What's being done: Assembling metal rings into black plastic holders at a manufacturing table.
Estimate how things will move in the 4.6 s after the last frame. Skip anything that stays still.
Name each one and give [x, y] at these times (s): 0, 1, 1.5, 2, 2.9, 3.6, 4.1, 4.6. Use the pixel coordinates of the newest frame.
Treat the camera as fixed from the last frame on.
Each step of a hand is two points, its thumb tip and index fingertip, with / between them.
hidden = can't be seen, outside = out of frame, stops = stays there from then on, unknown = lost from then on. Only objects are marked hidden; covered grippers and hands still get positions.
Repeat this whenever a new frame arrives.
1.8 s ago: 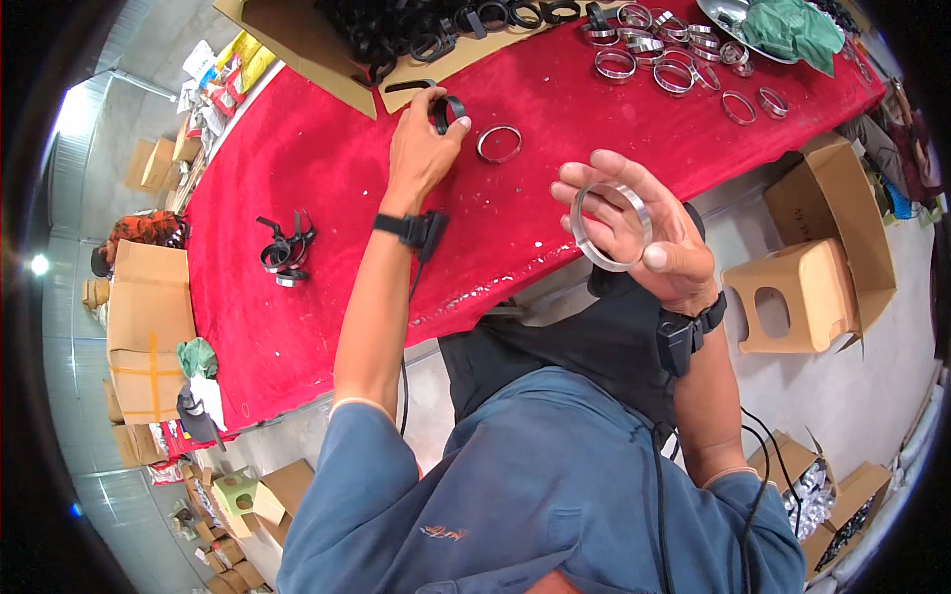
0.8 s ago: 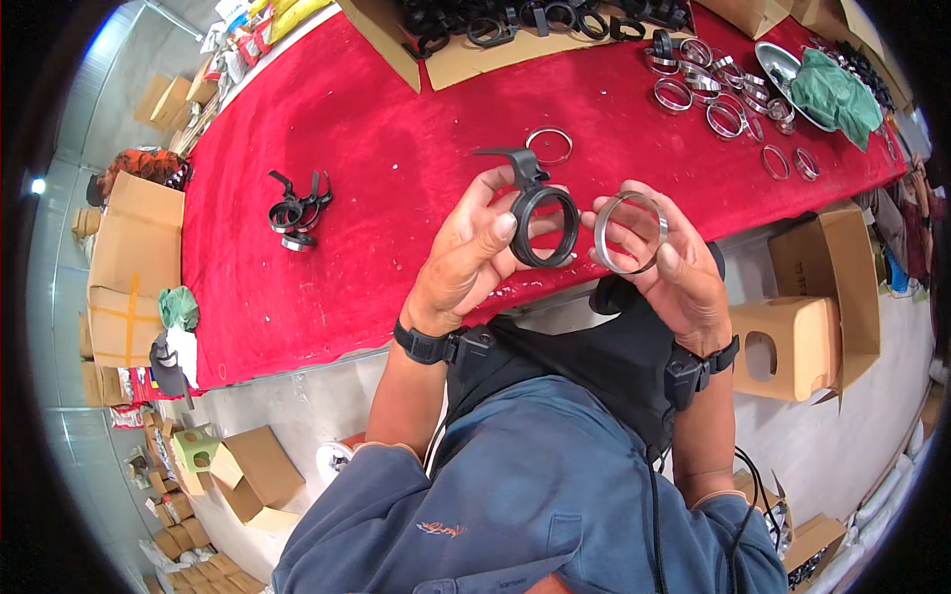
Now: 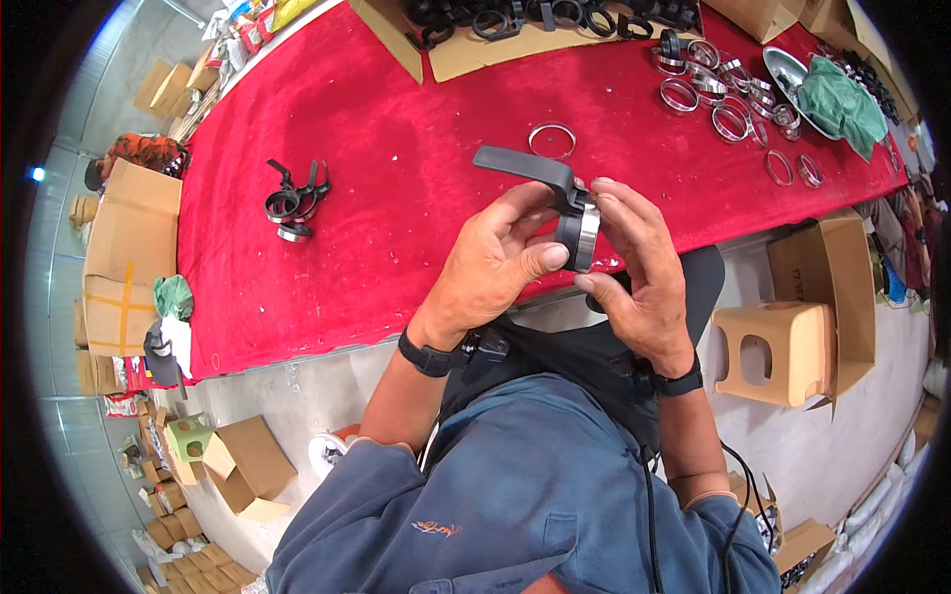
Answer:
black plastic holder: [568, 223] [583, 237] [558, 229] [339, 164] [331, 195] stops
metal ring: [588, 238] [585, 246] [559, 241] [453, 217] [320, 195] stops
black plastic holder: [493, 25] [493, 25] [493, 25] [493, 25] [510, 42] [478, 81] [460, 182] [478, 185]
metal ring: [551, 141] [551, 141] [551, 141] [551, 141] [551, 141] [568, 160] [616, 200] [620, 204]
left hand: [564, 249]/[559, 185] [565, 231]/[556, 236] [554, 238]/[530, 249] [336, 145]/[316, 135] [505, 68]/[496, 57] [490, 105]/[506, 89] [473, 161]/[495, 146] [439, 194]/[492, 160]
right hand: [577, 281]/[599, 197] [633, 199]/[609, 222] [599, 180]/[581, 230] [694, 168]/[692, 183] [676, 173]/[680, 199] [564, 178]/[564, 133] [634, 188]/[620, 172] [625, 226]/[606, 175]

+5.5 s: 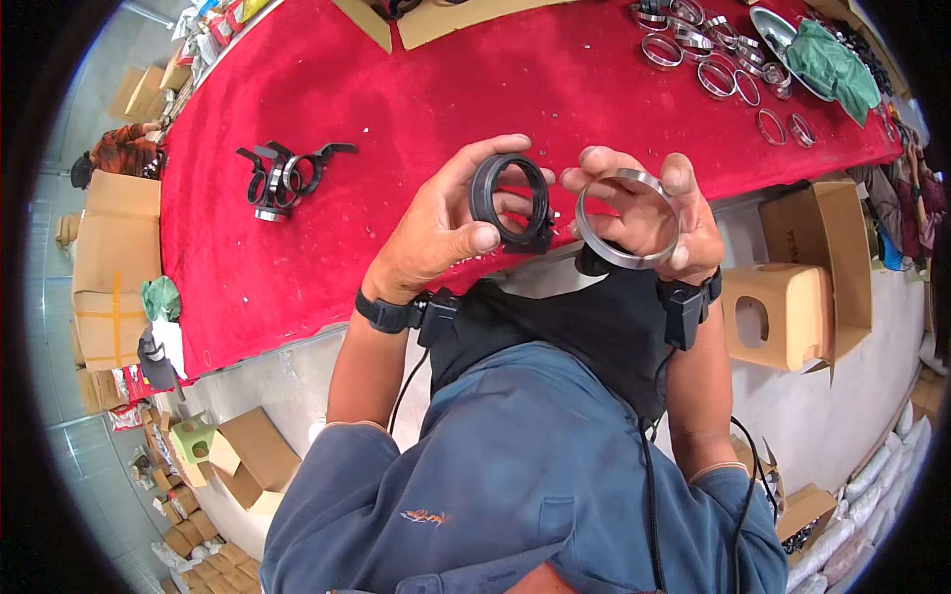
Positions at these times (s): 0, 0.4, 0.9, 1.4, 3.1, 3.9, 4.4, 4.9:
black plastic holder: [511, 200] [514, 200] [555, 214] [565, 224] [602, 260] [583, 244] [325, 148] hidden
metal ring: [627, 218] [621, 197] [623, 211] [614, 215] [584, 258] [566, 243] [345, 166] hidden
left hand: [502, 234]/[519, 142] [508, 239]/[523, 143] [572, 280]/[551, 148] [571, 286]/[562, 160] [573, 313]/[594, 214] [570, 224]/[548, 227] [355, 179]/[340, 154] [382, 104]/[369, 82]
right hand: [676, 276]/[671, 151] [665, 248]/[639, 140] [657, 258]/[635, 140] [624, 282]/[632, 171] [622, 172]/[588, 213] [601, 161]/[588, 210] [630, 139]/[613, 154] [706, 106]/[718, 91]

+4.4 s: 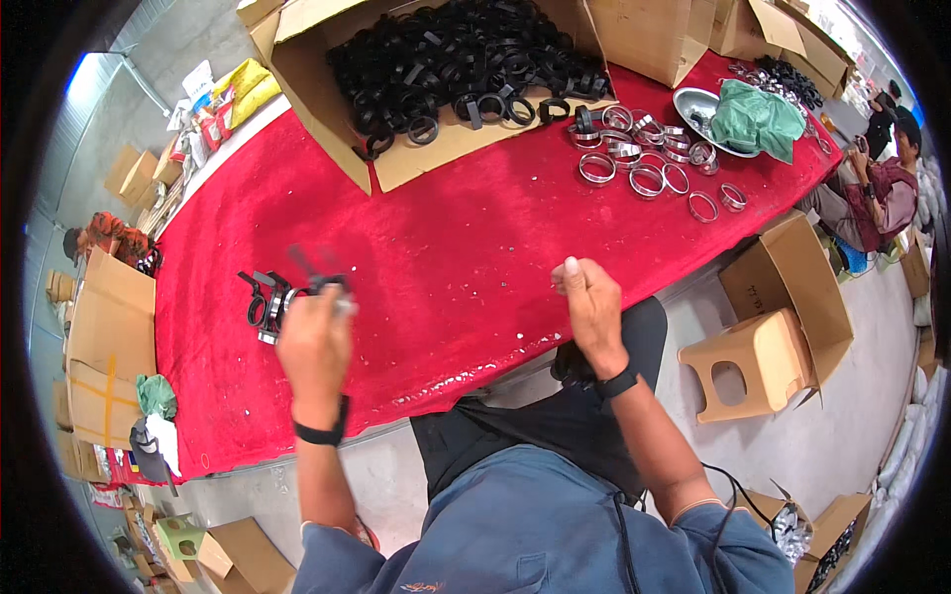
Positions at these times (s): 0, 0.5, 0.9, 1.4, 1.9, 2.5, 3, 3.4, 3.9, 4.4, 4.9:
black plastic holder: [422, 131] [422, 131] [439, 124] [437, 130] [510, 278] [503, 342] [486, 337] [465, 342] [448, 332] [432, 352] [437, 339]
metal ring: [675, 178] [675, 178] [675, 178] [653, 192] [655, 198] [594, 260] [581, 254] [596, 248] [569, 268] [546, 294] [499, 324]
metal ring: [646, 178] [646, 178] [653, 193] [624, 203] stops
metal ring: [645, 183] [645, 183] [650, 197] [623, 207] stops
left hand: [349, 314]/[336, 293] [366, 246]/[354, 225] [425, 149]/[427, 126] [422, 143]/[413, 121] [461, 279]/[477, 263] [475, 359]/[484, 313] [474, 356]/[480, 299] [465, 354]/[464, 310] [430, 319]/[454, 287] [419, 335]/[456, 285] [475, 348]/[452, 280]
right hand: [570, 260]/[559, 274] [641, 205]/[650, 187] [656, 219]/[659, 210] [640, 224]/[653, 190] [665, 205]/[659, 189] [594, 269]/[595, 222] [583, 239]/[574, 226] [589, 238]/[602, 218] [601, 267]/[568, 223] [603, 262]/[540, 235] [532, 323]/[517, 265]

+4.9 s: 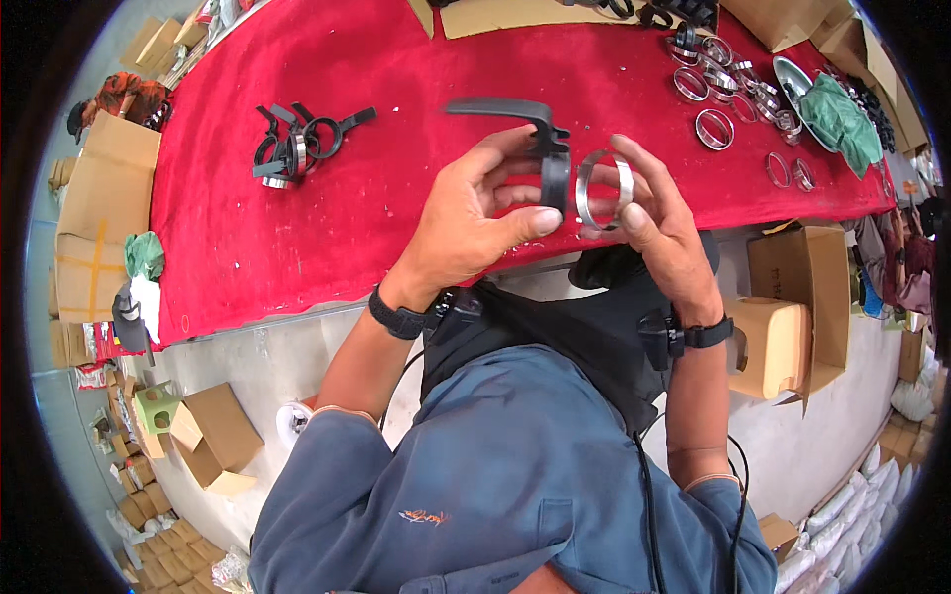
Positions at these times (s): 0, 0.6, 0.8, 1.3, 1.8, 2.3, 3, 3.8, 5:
black plastic holder: [553, 178] [567, 199] [569, 204] [616, 219] [623, 223] [640, 228] [599, 176] hidden hidden
metal ring: [603, 192] [591, 199] [593, 205] [623, 223] [620, 224] [634, 232] [593, 183] hidden hidden
metal ring: [713, 129] [713, 129] [713, 129] [713, 129] [713, 129] [713, 129] [713, 129] [711, 129] [736, 135]
black plastic holder: outside outside outside outside outside outside outside outside [539, 12]
left hand: [557, 214]/[538, 131] [567, 244]/[562, 156] [569, 249]/[568, 148] [598, 250]/[608, 192] [606, 172]/[579, 210] [626, 183]/[598, 223] [557, 207]/[558, 178] [491, 62]/[486, 34] [561, 41]/[530, 30]
right hand: [629, 205]/[615, 139] [585, 232]/[594, 154] [584, 235]/[597, 158] [674, 165]/[628, 179] [669, 175]/[636, 198] [698, 182]/[644, 207] [682, 164]/[638, 174] [680, 142]/[721, 113] [719, 140]/[747, 122]

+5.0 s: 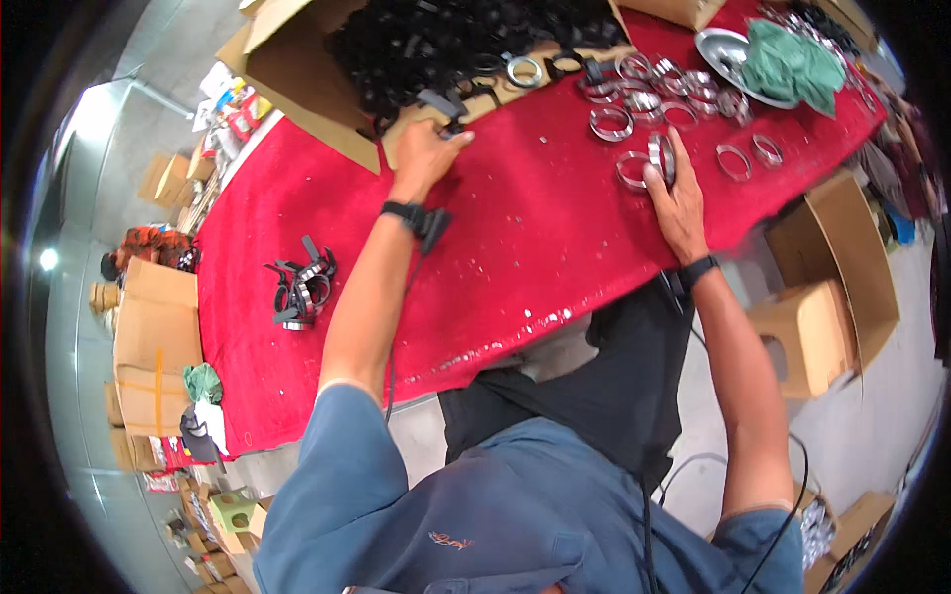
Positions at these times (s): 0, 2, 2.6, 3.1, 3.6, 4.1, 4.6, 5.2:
metal ring: [661, 159] [482, 344] [459, 359] [499, 324] [518, 362] [579, 380] [506, 356] [494, 358]
black plastic holder: [447, 119] [451, 302] [461, 305] [478, 310] [507, 343] [506, 357] [532, 341] [530, 348]
left hand: [478, 138]/[450, 137] [448, 335]/[441, 269] [455, 343]/[448, 270] [473, 355]/[459, 275] [496, 396]/[480, 311] [494, 410]/[477, 326] [510, 390]/[498, 308] [506, 393]/[497, 314]
right hand: [651, 169]/[678, 132] [574, 327]/[518, 237] [542, 367]/[511, 257] [547, 306]/[530, 245] [578, 392]/[544, 274] [654, 398]/[603, 282] [532, 387]/[524, 304] [517, 396]/[510, 308]

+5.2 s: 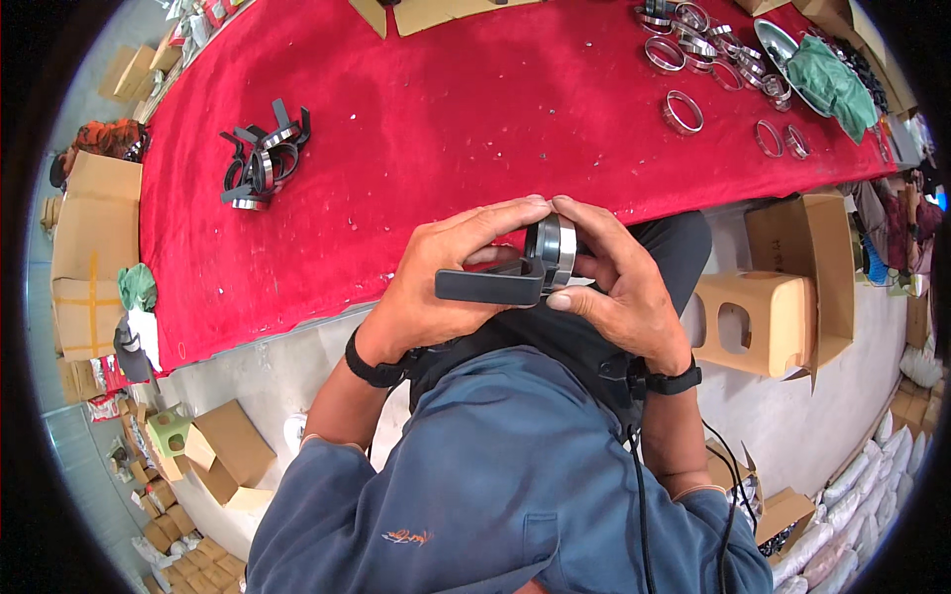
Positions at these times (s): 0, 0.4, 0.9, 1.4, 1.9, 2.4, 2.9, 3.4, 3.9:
metal ring: [562, 251] [557, 254] [552, 218] [566, 224] [593, 225] [381, 147] [278, 86] hidden hidden
metal ring: [682, 111] [682, 111] [682, 111] [682, 111] [682, 111] [682, 111] [679, 117] [665, 120] [663, 116]
black plastic holder: [544, 255] [538, 258] [517, 212] [537, 216] [590, 217] [396, 143] [292, 92] stops
left hand: [533, 303]/[542, 201] [529, 290]/[554, 205] [515, 252]/[522, 206] [538, 217]/[533, 206] [605, 234]/[565, 230] [371, 149]/[364, 146] [351, 78]/[333, 54] outside outside
right hand: [547, 307]/[556, 198] [539, 302]/[551, 203] [554, 235]/[567, 195] [624, 165]/[590, 214] [651, 170]/[611, 217] [663, 150]/[624, 168] [664, 130]/[679, 116] [647, 141]/[669, 144] [643, 136]/[664, 141]

